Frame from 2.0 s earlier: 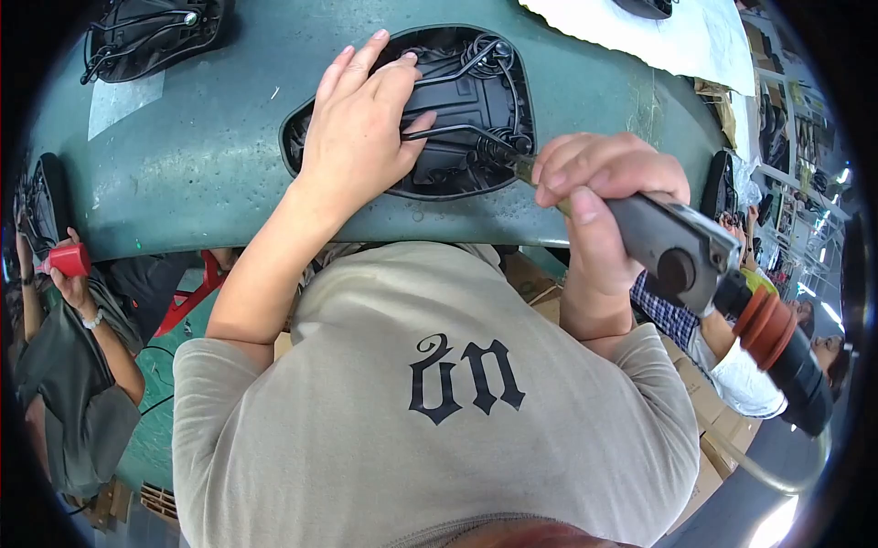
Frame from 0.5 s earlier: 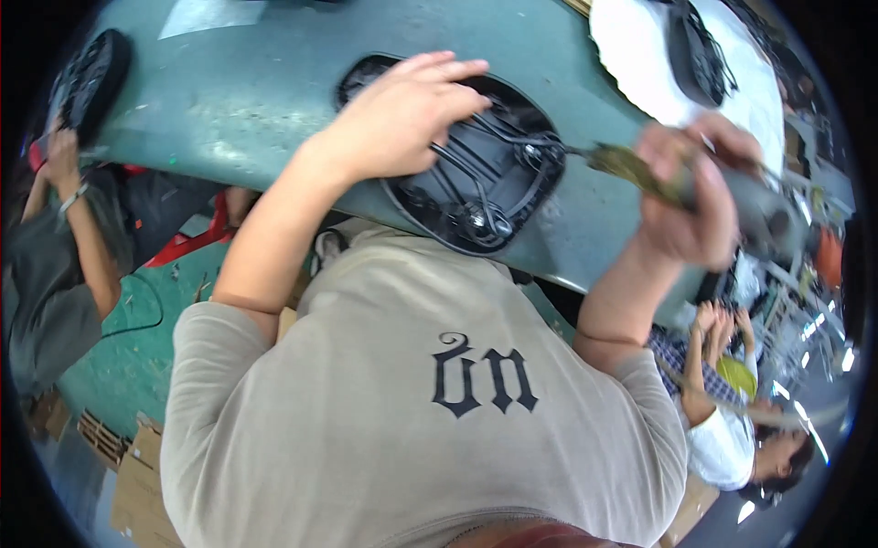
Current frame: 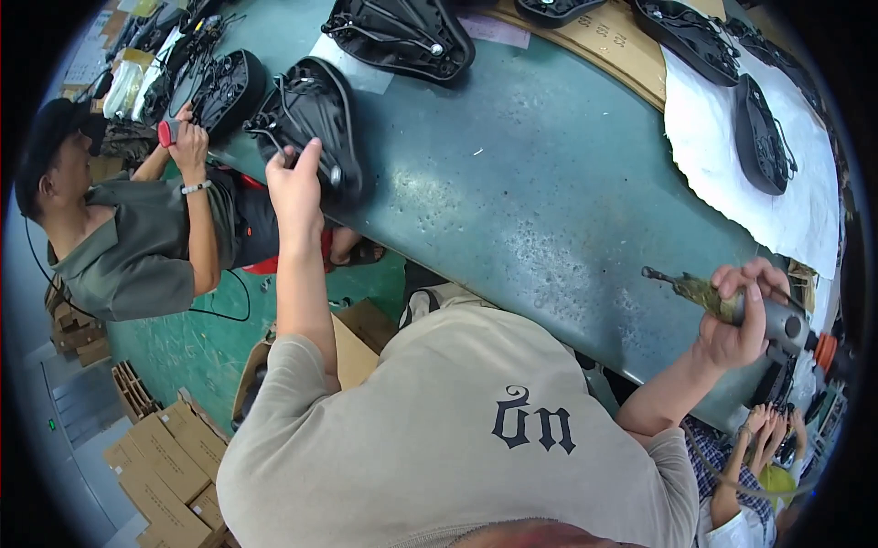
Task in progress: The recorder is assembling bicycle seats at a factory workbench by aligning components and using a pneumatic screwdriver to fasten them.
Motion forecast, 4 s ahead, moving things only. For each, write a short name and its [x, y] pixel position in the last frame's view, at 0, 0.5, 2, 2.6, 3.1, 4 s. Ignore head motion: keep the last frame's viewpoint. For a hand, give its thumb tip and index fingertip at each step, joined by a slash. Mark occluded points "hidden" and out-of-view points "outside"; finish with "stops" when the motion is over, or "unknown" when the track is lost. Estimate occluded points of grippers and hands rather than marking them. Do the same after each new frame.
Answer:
pneumatic screwdriver: [761, 318] [760, 305] [770, 244] [724, 162] [733, 160] [776, 322]
black bicycle seat: [310, 130] [310, 79] stops
black bicycle seat: [686, 38] [686, 38] [578, 257] [576, 256] [573, 261] [547, 208]
left hand: [312, 139]/[294, 142] [582, 148]/[591, 119] [543, 214]/[552, 183] [539, 220]/[547, 186] [547, 223]/[554, 191] [490, 212]/[479, 204]
right hand: [753, 294]/[767, 269] [737, 271]/[755, 268] [718, 201]/[741, 180] [684, 137]/[691, 120] [689, 141]/[688, 137] [787, 308]/[807, 262]

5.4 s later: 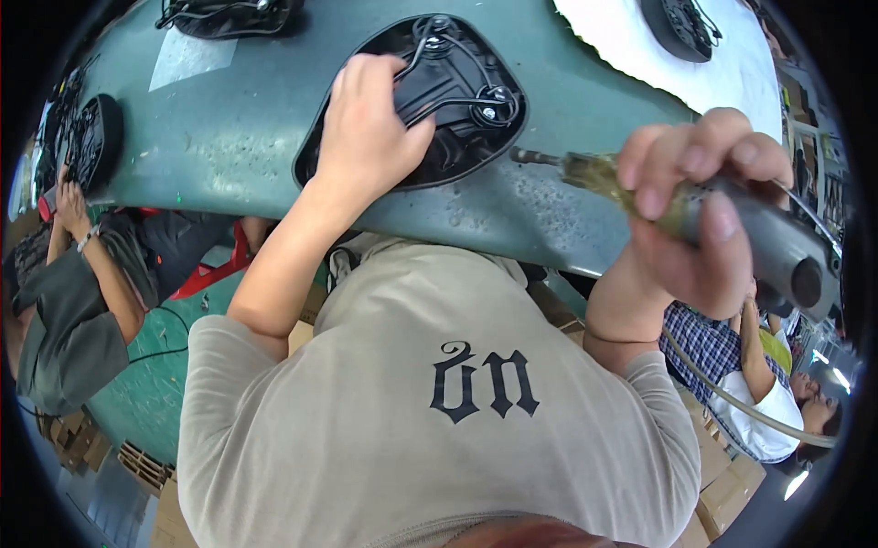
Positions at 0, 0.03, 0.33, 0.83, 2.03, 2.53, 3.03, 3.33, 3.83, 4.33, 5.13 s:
pneumatic screwdriver: [741, 236] [746, 226] [693, 136] [656, 111] [716, 203] [706, 216] [731, 181] [720, 70] outside outside [742, 166]
black bicycle seat: [418, 104] [423, 102] [420, 104] [412, 105] [157, 89] stops
black bicycle seat: [678, 27] [678, 27] [678, 27] [678, 27] [678, 27] [735, 21] [540, 133] [522, 145] [502, 132] [507, 141] [490, 117]
left hand: [419, 98]/[406, 61] [416, 104]/[405, 63] [416, 116]/[405, 67] [415, 112]/[405, 69] [548, 11]/outside outside/[631, 5] [422, 153]/[407, 152] [442, 103]/[423, 103] [452, 120]/[432, 106] [450, 117]/[431, 107] [454, 99]/[479, 78]
right hand: [736, 217]/[763, 145] [723, 215]/[756, 141] [613, 103]/[645, 47] [574, 96]/[604, 44] [682, 161]/[701, 158] [674, 172]/[703, 167] [694, 150]/[713, 136] [642, 25]/outside outside outside [693, 147]/[706, 83]

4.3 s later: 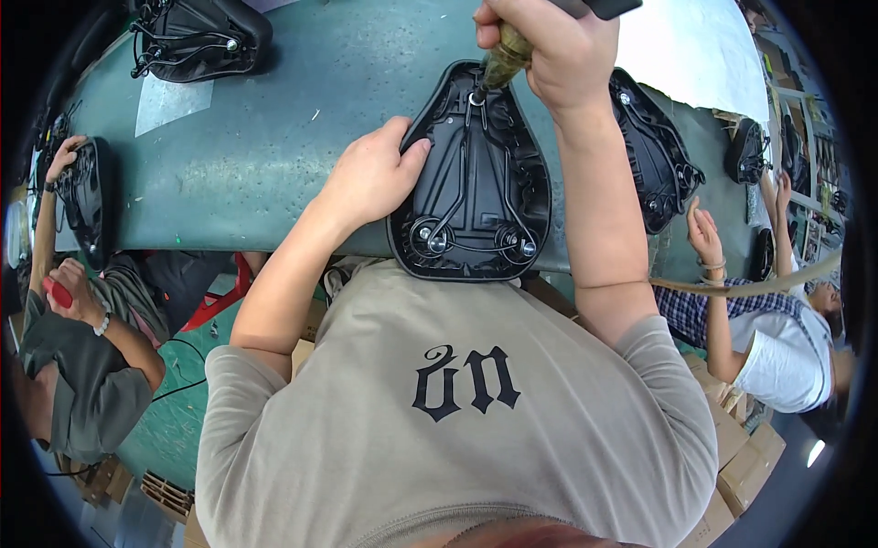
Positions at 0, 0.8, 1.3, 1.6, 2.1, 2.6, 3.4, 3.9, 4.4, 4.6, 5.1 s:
pneumatic screwdriver: [542, 16] [705, 174] [695, 160] [713, 259] [626, 246] [626, 269] [649, 156] [678, 221] [627, 215] [605, 182] [604, 178]
black bicycle seat: [472, 175] [438, 154] [433, 153] [421, 141] [412, 149] [406, 148] [127, 147] stops
black bicycle seat: [652, 151] [652, 151] [652, 151] [652, 151] [652, 151] [652, 151] [654, 143] [535, 143] [536, 146] [534, 150] [529, 173]
left hand: [423, 143]/[404, 133] [423, 127]/[444, 104] [420, 120]/[438, 103] [415, 138]/[400, 104] [414, 143]/[407, 110] [399, 137]/[393, 114] [225, 139]/[191, 129] [465, 213]/[474, 123] [481, 212]/[473, 126] [481, 213]/[469, 127] [473, 212]/[467, 128]
right hand: outside [654, 158]/[663, 94] [658, 152]/[649, 81] [704, 267]/[732, 190] [555, 226]/[592, 172] [554, 252]/[589, 200] [625, 148]/[628, 141] [609, 228]/[622, 185] [525, 184]/[574, 147] [500, 174]/[536, 150] [509, 175]/[507, 121]

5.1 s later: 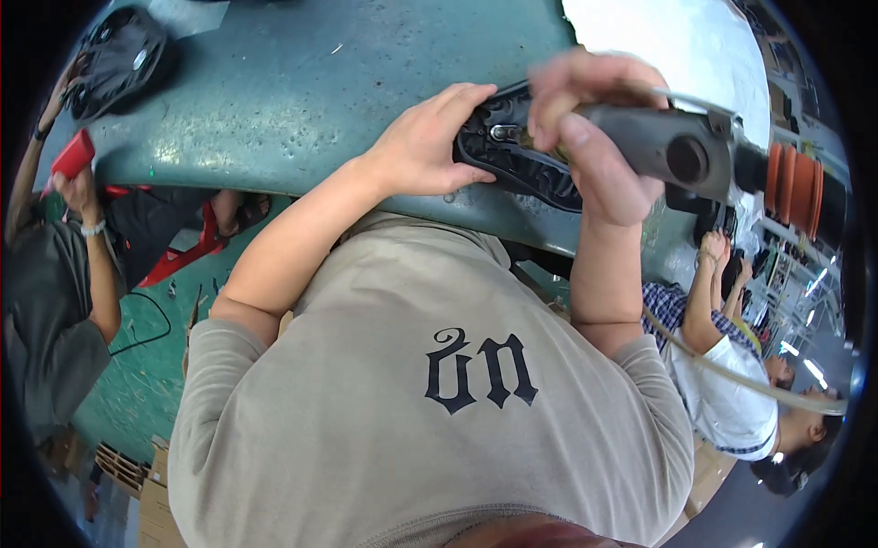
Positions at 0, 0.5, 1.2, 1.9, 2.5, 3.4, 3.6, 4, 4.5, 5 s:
pneumatic screwdriver: [658, 145] [723, 277] [683, 258] [734, 189] [664, 88] [659, 103] [646, 90] [672, 99] [651, 62] [637, 58]
black bicycle seat: [542, 148] [481, 117] [463, 119] [425, 143] [432, 129] [163, 83] [126, 106] [144, 62] stops
left hand: [483, 176]/[495, 90] [422, 151]/[438, 57] [463, 120]/[473, 82] [382, 110]/[416, 96] [400, 120]/[433, 93] [163, 121]/[137, 136] [145, 104]/[119, 127] [216, 90]/[171, 93] [286, 132]/[271, 119] [291, 130]/[280, 120]
right hand: [565, 125]/[576, 74] [696, 267]/[736, 222] [605, 215]/[644, 203] [715, 174]/[739, 121] [586, 70]/[612, 63] [612, 82]/[627, 66] [599, 75]/[613, 55] [624, 77]/[638, 67] [597, 41]/[612, 11] [582, 44]/[599, 15]

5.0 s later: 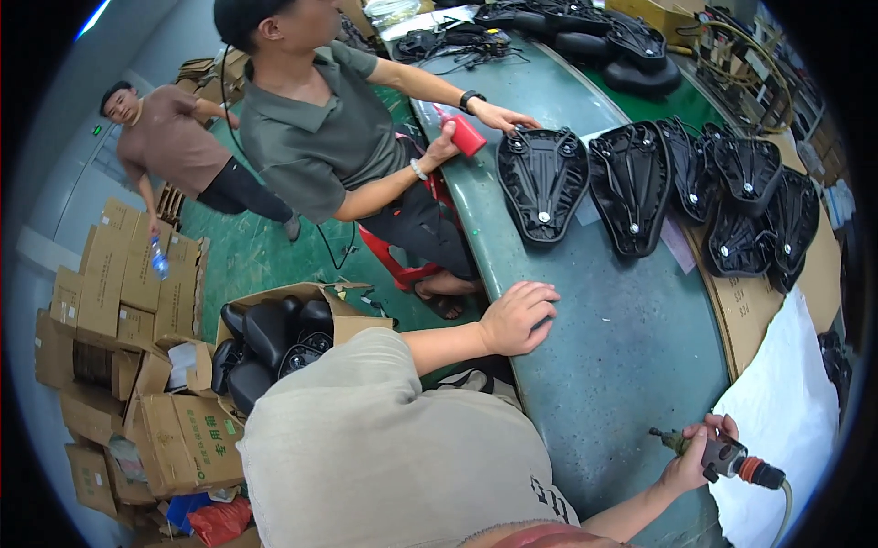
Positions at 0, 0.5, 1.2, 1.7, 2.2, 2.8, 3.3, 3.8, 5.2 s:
pneumatic screwdriver: [720, 456] [710, 466] outside outside outside outside outside outside [726, 516]
left hand: [545, 326]/[550, 316] [549, 323]/[554, 314] outside [611, 494]/[614, 492] [563, 454]/[569, 456] [739, 237]/[787, 151] unknown
right hand: [701, 429]/[726, 416] [696, 431]/[722, 425] [669, 533]/[691, 535] [670, 525]/[690, 528] [656, 524]/[674, 531] [661, 544]/outside [635, 547]/outside [652, 545]/outside [716, 473]/[742, 469]

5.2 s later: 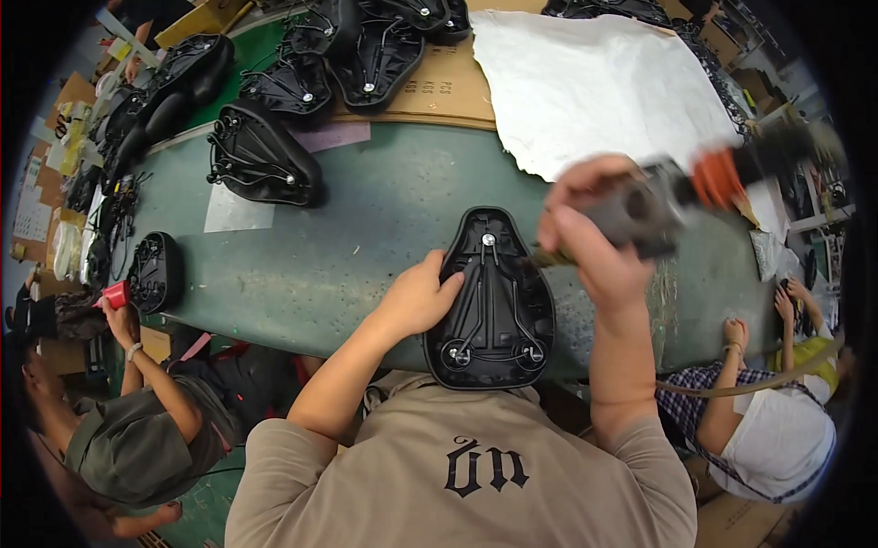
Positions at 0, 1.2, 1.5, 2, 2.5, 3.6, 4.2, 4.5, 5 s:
pneumatic screwdriver: [638, 215] [546, 145] [548, 140] [583, 154] [677, 312] [617, 286] [636, 327] [596, 314] [665, 311]
black bicycle seat: [488, 301] [477, 316] [476, 321] [485, 320] [450, 296] [450, 287] [443, 273] [437, 275] [408, 288]
left hand: [457, 273]/[443, 257] [465, 269]/[453, 264] [464, 270]/[455, 264] [466, 270]/[456, 263] [441, 275]/[457, 239] [450, 274]/[465, 257] [444, 283]/[433, 256] [445, 284]/[438, 256] [437, 288]/[425, 260]
right hand: [562, 212]/[583, 173] [495, 160]/[503, 150] [496, 157]/[503, 150] [551, 157]/[542, 122] [631, 303]/[649, 253] [562, 286]/[572, 250] [576, 323]/[602, 280] [531, 298]/[552, 273] [634, 309]/[656, 263]

